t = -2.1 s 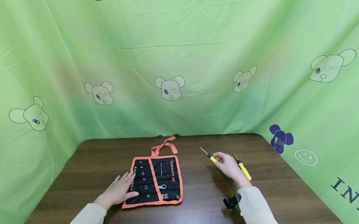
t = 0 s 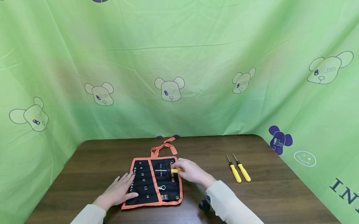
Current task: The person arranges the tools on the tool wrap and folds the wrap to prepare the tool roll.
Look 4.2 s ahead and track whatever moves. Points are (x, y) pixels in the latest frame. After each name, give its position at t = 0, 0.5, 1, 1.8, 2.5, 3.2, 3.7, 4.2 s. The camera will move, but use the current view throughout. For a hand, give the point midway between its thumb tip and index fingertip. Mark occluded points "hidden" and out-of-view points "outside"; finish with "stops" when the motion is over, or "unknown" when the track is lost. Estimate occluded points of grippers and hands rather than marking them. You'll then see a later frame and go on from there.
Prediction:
yellow-handled screwdriver: (173, 170) (174, 177) (170, 178) (162, 178) (161, 179) (158, 179) stops
right hand: (184, 170) (185, 176) (181, 177) (172, 177) (171, 177) (167, 177) (176, 178) (176, 177)

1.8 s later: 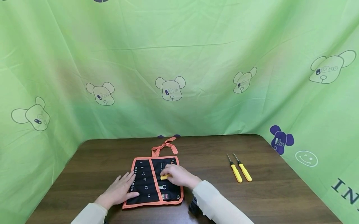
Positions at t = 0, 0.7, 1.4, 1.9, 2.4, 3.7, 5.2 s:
right hand: (173, 177) (171, 177) (168, 177) (177, 177) (177, 177) (174, 177) (189, 154)

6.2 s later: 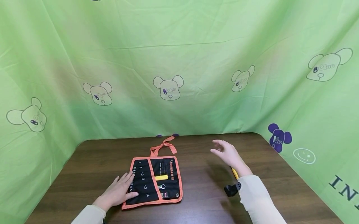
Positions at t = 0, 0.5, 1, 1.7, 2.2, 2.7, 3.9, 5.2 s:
yellow-handled screwdriver: (234, 172) (234, 172) (234, 172) (233, 167) (231, 167) (227, 160) (203, 148) (177, 150)
right hand: (221, 146) (233, 151) (239, 160) (240, 166) (240, 167) (237, 160) (212, 149) (188, 150)

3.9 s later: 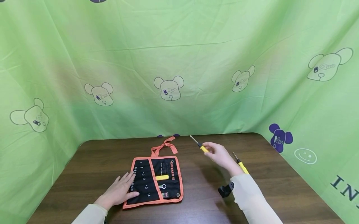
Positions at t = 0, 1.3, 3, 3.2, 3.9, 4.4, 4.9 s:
yellow-handled screwdriver: (203, 148) (178, 150) (168, 170) (166, 171) (161, 172) stops
right hand: (213, 149) (188, 150) (178, 170) (176, 171) (170, 171) stops

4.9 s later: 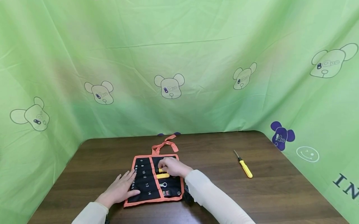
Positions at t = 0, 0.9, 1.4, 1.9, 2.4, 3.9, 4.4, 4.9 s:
right hand: (170, 169) (167, 170) (178, 170) (177, 170) (176, 168) (182, 149) (198, 140) (216, 136)

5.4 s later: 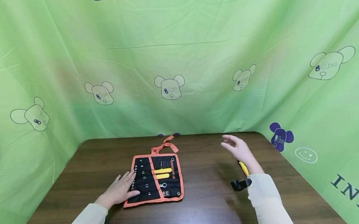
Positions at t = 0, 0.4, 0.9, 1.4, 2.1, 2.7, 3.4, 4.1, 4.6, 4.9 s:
yellow-handled screwdriver: (243, 166) (243, 166) (243, 166) (242, 165) (242, 164) (239, 155) (226, 137) (205, 127) (190, 128) (181, 132)
right hand: (231, 140) (240, 145) (246, 155) (251, 164) (251, 165) (249, 157) (235, 138) (215, 127) (200, 129) (192, 132)

